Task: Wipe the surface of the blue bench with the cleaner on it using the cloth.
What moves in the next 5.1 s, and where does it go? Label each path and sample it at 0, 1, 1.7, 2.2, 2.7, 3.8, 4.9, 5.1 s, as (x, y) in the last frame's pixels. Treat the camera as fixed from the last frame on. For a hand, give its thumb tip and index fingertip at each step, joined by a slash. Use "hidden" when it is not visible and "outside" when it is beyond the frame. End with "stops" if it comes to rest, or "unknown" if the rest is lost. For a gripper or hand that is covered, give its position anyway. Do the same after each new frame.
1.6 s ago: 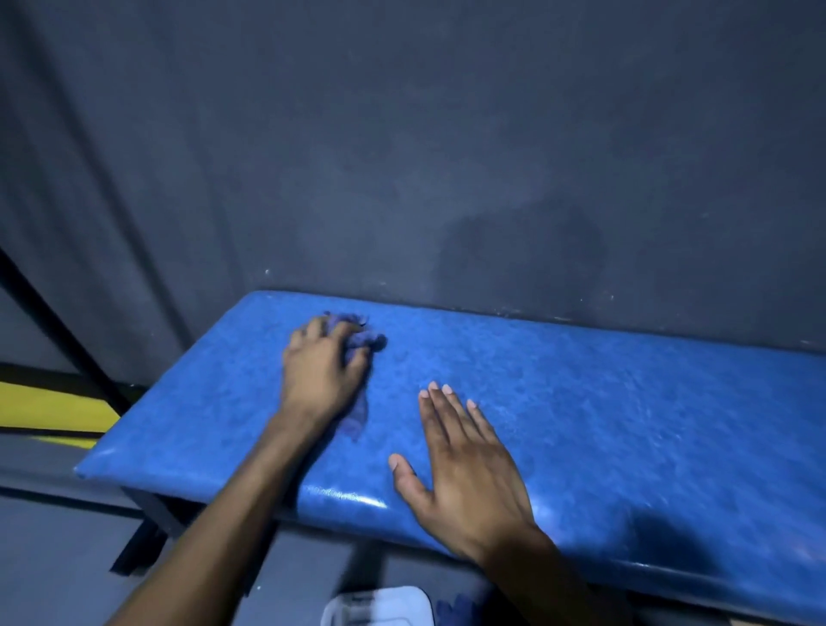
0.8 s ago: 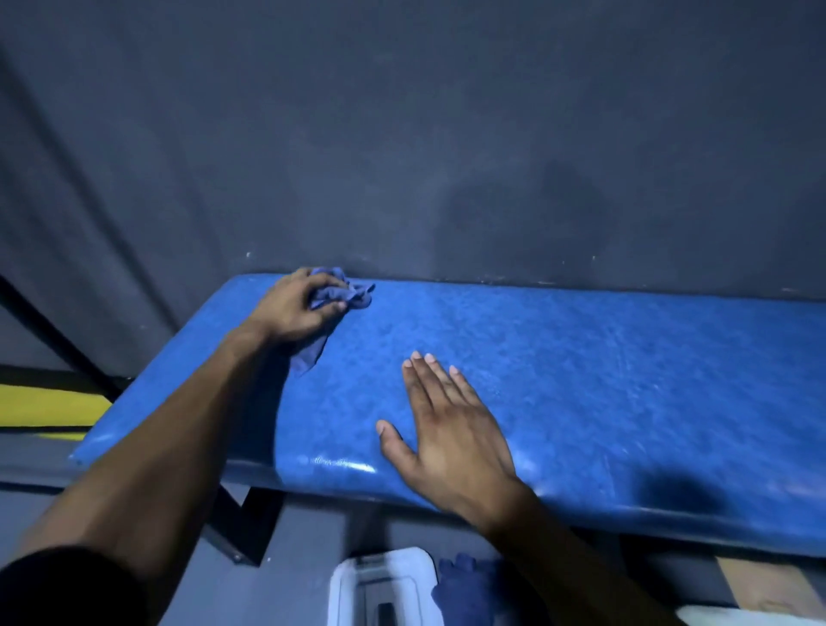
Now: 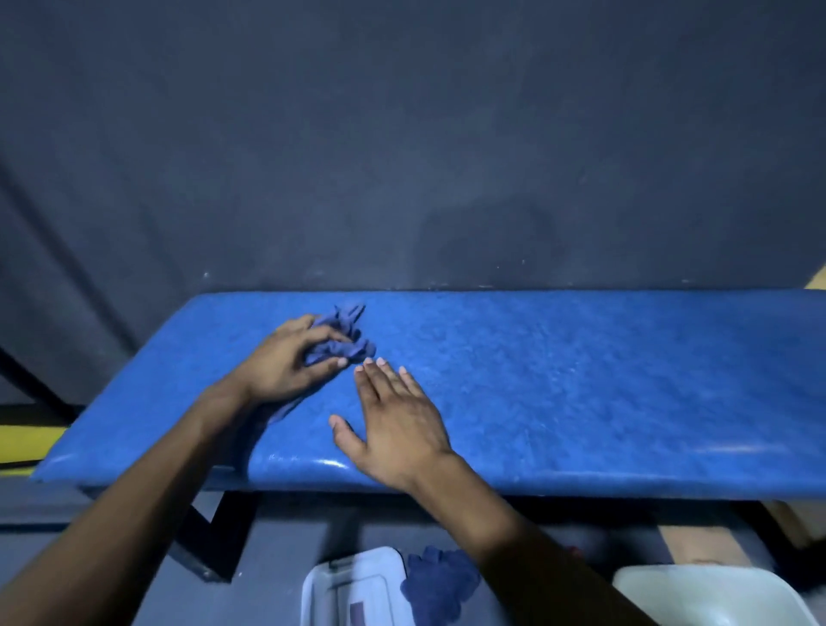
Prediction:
purple-blue wiping cloth: (336, 341) (497, 357) (489, 321) (455, 310) (499, 349) (495, 367) (680, 350) (715, 338)
left hand: (345, 362)/(350, 343) (490, 386)/(501, 364) (506, 322)/(511, 314) (478, 315)/(457, 310) (511, 364)/(495, 341) (497, 347)/(504, 334) (704, 313)/(688, 308) (733, 350)/(714, 338)
right hand: (337, 417)/(365, 367) (560, 419)/(568, 368) (561, 417)/(572, 365) (563, 418)/(575, 367) (564, 419)/(575, 369) (567, 421)/(576, 367) (742, 393)/(761, 352) (745, 392)/(760, 350)

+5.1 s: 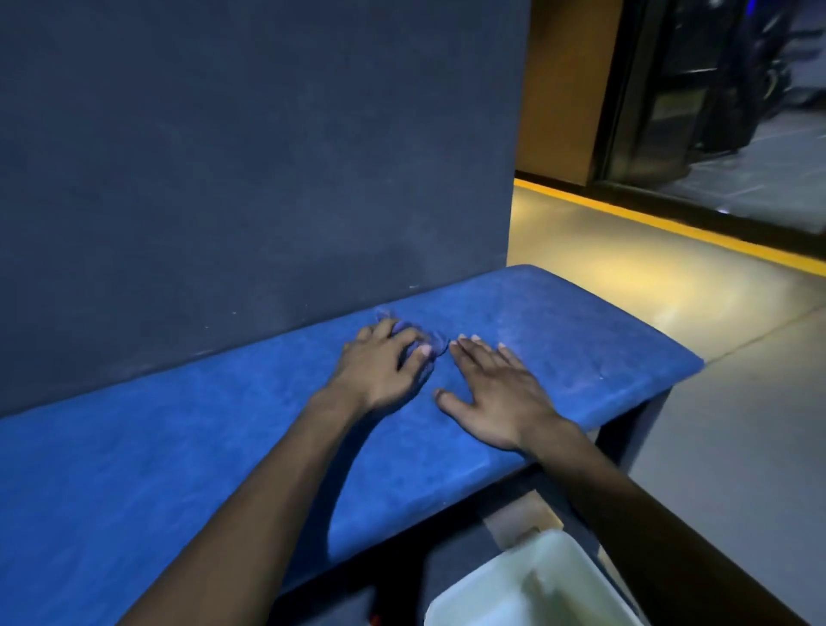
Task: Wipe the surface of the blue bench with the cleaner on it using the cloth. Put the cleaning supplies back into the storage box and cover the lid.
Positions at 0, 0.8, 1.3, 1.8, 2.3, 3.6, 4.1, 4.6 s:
purple-blue wiping cloth: (416, 341) (367, 366) (359, 352) (365, 344) (313, 371) outside outside outside
left hand: (424, 349)/(422, 339) (369, 379)/(377, 350) (367, 361)/(359, 343) (367, 359)/(363, 341) (317, 382)/(325, 367) outside outside outside
right hand: (439, 388)/(455, 339) (446, 386)/(455, 337) (445, 384)/(457, 336) (450, 387)/(456, 338) (447, 388)/(453, 340) (619, 558)/(599, 536) outside/(346, 625) (394, 600)/(398, 598)

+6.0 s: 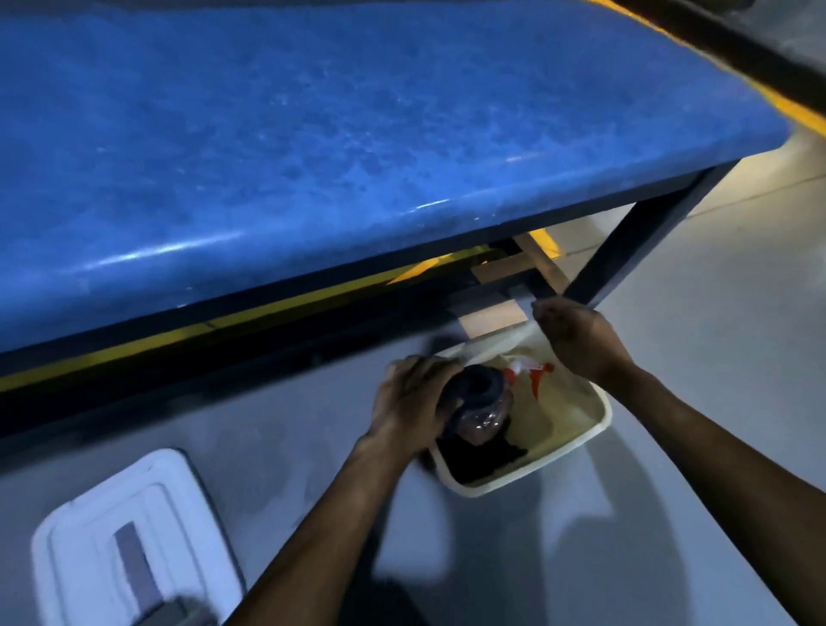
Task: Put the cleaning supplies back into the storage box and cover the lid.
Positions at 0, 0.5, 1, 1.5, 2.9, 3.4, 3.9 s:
white box lid with gray handle: (134, 552) (134, 552) (136, 578) (183, 508) (500, 403) stops
left hand: (458, 398)/(458, 366) (67, 606)/(36, 617) outside (78, 625)/(47, 609) (424, 391)/(408, 373) (416, 425)/(412, 412) (435, 421)/(418, 407)
right hand: (544, 322)/(533, 310) (211, 421)/(214, 418) (120, 492)/(124, 458) (213, 401)/(247, 386) (574, 375)/(586, 366) (595, 364)/(581, 358) (579, 363)/(571, 364)

